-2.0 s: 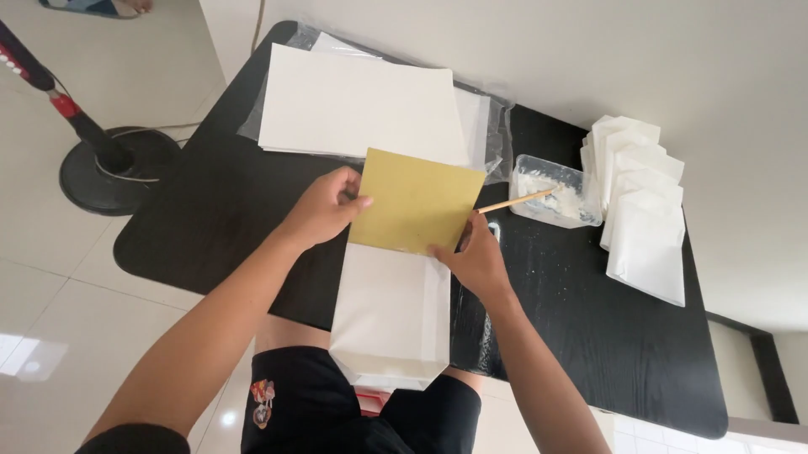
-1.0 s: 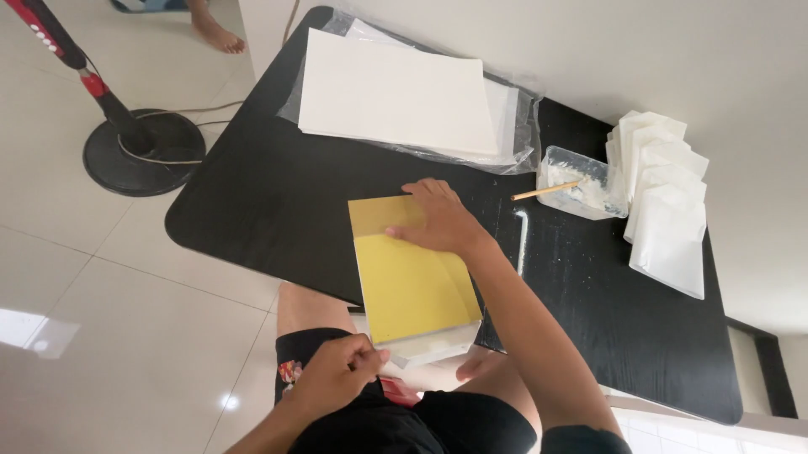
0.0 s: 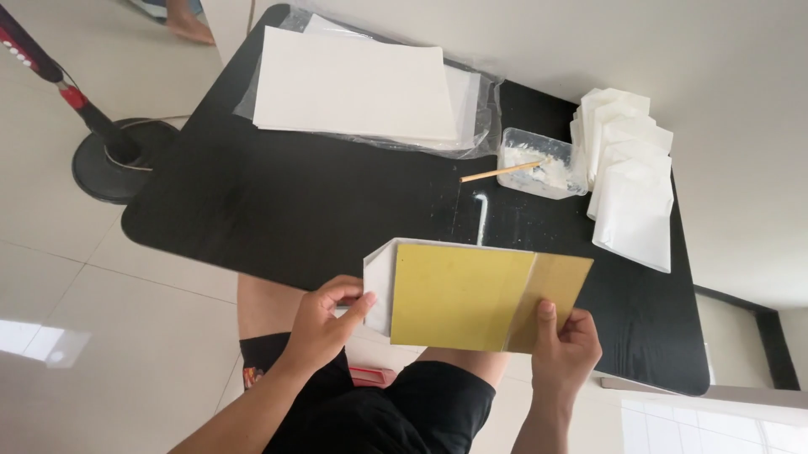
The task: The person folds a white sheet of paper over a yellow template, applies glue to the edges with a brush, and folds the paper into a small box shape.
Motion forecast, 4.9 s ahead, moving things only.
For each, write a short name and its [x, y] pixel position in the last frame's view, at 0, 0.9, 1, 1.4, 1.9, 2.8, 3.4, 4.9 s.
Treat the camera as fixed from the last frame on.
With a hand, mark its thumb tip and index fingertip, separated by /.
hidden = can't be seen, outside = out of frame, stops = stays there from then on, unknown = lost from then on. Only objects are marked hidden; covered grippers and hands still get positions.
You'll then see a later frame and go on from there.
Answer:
yellow cardboard template: [482, 298] [402, 213] [385, 218] [385, 218] [385, 218] [385, 218] [385, 247] [393, 232]
folded white paper bag: [381, 285] [366, 276] [370, 275] [463, 297] [632, 231] [627, 177] [638, 190] [638, 190]
left hand: [373, 298]/[377, 299] [305, 226]/[309, 236] [324, 231]/[326, 242] [441, 268]/[446, 259] [450, 304]/[450, 301] [416, 266]/[409, 266] [386, 302]/[344, 238] [395, 261]/[365, 213]
right hand: [546, 299]/[551, 326] [421, 194]/[434, 180] [433, 199]/[426, 198] [499, 282]/[494, 279] [644, 203]/[691, 220] [644, 170]/[664, 169] [434, 293]/[449, 269] [400, 273]/[415, 238]

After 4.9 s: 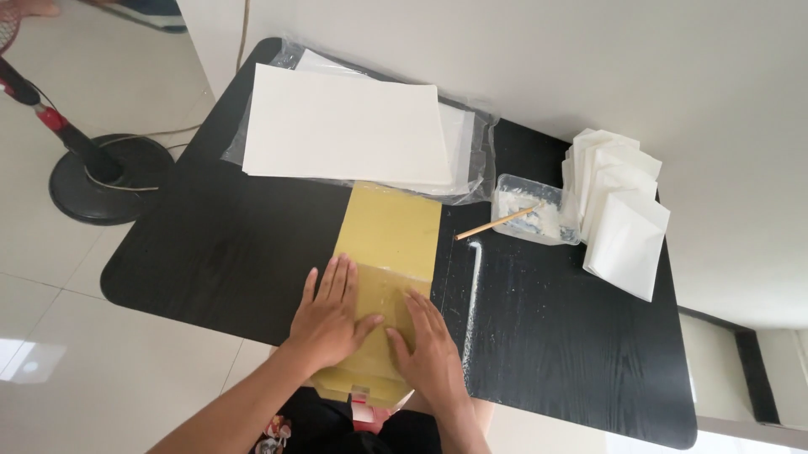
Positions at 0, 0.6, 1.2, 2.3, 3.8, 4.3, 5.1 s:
yellow cardboard template: [383, 290] [405, 260] [405, 255] [403, 252] [403, 269] [406, 249] [400, 262]
white paper sheet: [347, 126] [347, 126] [347, 126] [348, 132] [286, 230] [274, 298] [342, 316]
left hand: [384, 315]/[354, 263] [408, 256]/[383, 215] [409, 255]/[383, 212] [371, 183]/[370, 163] [264, 294]/[251, 308] [230, 368]/[208, 373] [337, 348]/[322, 299]
right hand: [389, 331]/[405, 294] [377, 337]/[415, 283] [392, 315]/[407, 282] [398, 319]/[407, 286] [404, 322]/[406, 305] [429, 284]/[429, 268] [401, 318]/[407, 315]

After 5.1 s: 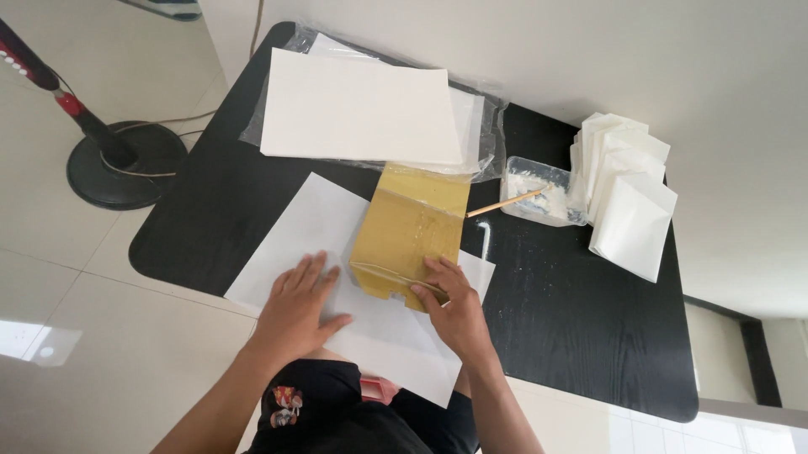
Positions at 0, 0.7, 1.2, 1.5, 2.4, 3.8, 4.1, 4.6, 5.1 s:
white paper sheet: [356, 288] [354, 258] stops
left hand: [351, 317]/[337, 272] [359, 312]/[335, 256] [364, 312]/[335, 256] [364, 315]/[334, 253] [364, 317]/[333, 254] [365, 317]/[333, 253] [365, 317]/[333, 254] [388, 312]/[351, 251] [383, 309]/[346, 243]

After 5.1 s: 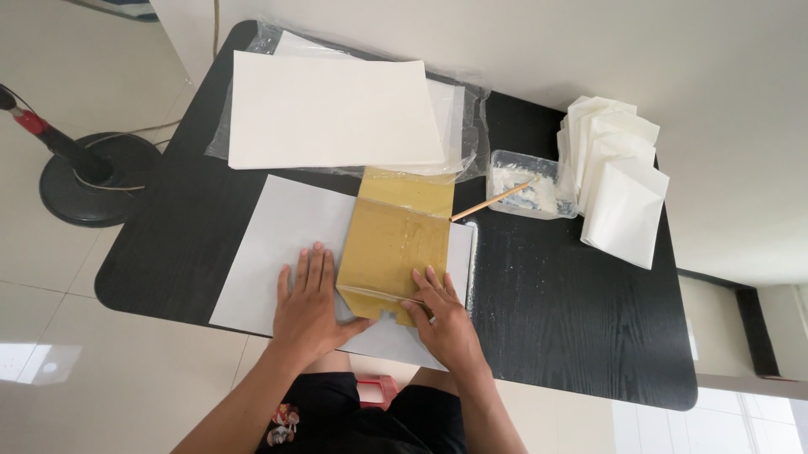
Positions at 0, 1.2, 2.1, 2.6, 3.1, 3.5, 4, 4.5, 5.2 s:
yellow cardboard template: [396, 243] [396, 244] [398, 242] [400, 244] [397, 242] [397, 242] [412, 241] [430, 231] [407, 196]
white paper sheet: [338, 270] [339, 269] [344, 266] [354, 268] [367, 268] [358, 264] [377, 274] [386, 273] [392, 282]
left hand: [373, 322]/[330, 255] [381, 332]/[331, 256] [366, 358]/[330, 264] [305, 359]/[263, 267] [329, 356]/[320, 268] [259, 302]/[270, 229] [380, 271]/[365, 227] [391, 256]/[369, 220] [397, 280]/[388, 233]
right hand: [402, 304]/[408, 304] [398, 305]/[407, 305] [394, 319]/[409, 297] [394, 322]/[412, 289] [394, 322]/[411, 291] [397, 317]/[408, 287] [397, 316]/[418, 278] [397, 317]/[434, 263] [431, 285]/[438, 253]

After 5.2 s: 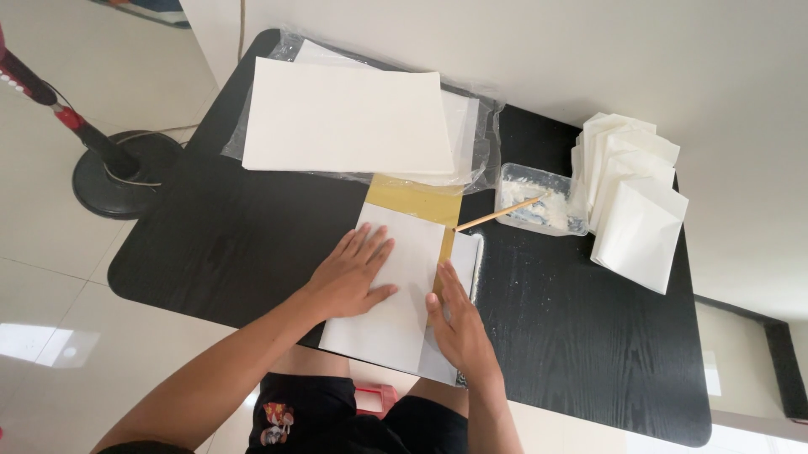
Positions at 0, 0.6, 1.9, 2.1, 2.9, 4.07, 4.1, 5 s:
yellow cardboard template: [413, 208] [413, 208] [413, 208] [413, 208] [413, 208] [403, 223] [404, 223] [404, 216]
white paper sheet: [391, 290] [395, 289] [394, 289] [394, 290] [402, 295] [384, 318] stops
left hand: [397, 288]/[392, 241] [393, 288]/[389, 248] [385, 328]/[396, 285] [369, 378]/[386, 325] [410, 290]/[398, 246] [400, 326]/[391, 268] [400, 327]/[392, 267] [409, 336]/[412, 266]
right hand: [429, 295]/[439, 264] [413, 309]/[425, 271] [409, 311]/[424, 276] [397, 331]/[425, 278] [395, 356]/[426, 284] [425, 292]/[459, 246] [425, 292]/[459, 246] [443, 286]/[461, 259]

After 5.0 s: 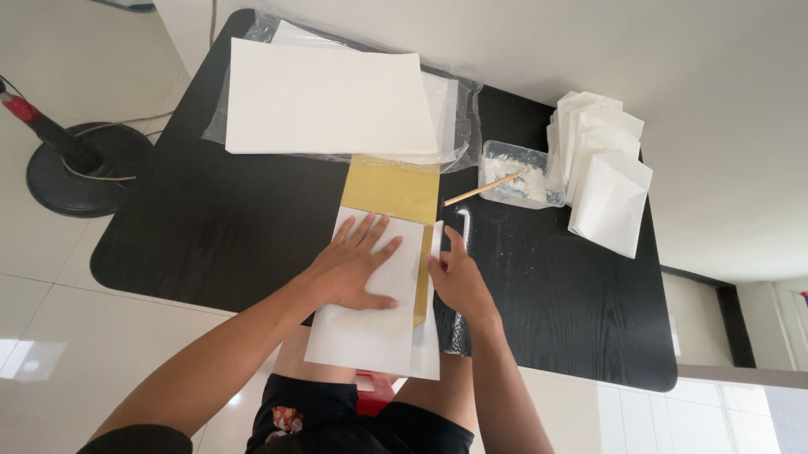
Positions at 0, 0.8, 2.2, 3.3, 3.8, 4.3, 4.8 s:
white paper sheet: [376, 293] [376, 287] [379, 266] stops
left hand: [401, 308]/[400, 242] [418, 303]/[413, 245] [420, 281]/[419, 226] [423, 283]/[421, 228] [423, 287]/[421, 226] stops
right hand: [431, 259]/[446, 234] [423, 274]/[428, 241] [414, 340]/[437, 300] [430, 250]/[433, 230] [425, 251]/[433, 226] [410, 344]/[432, 292] [417, 285]/[428, 262]

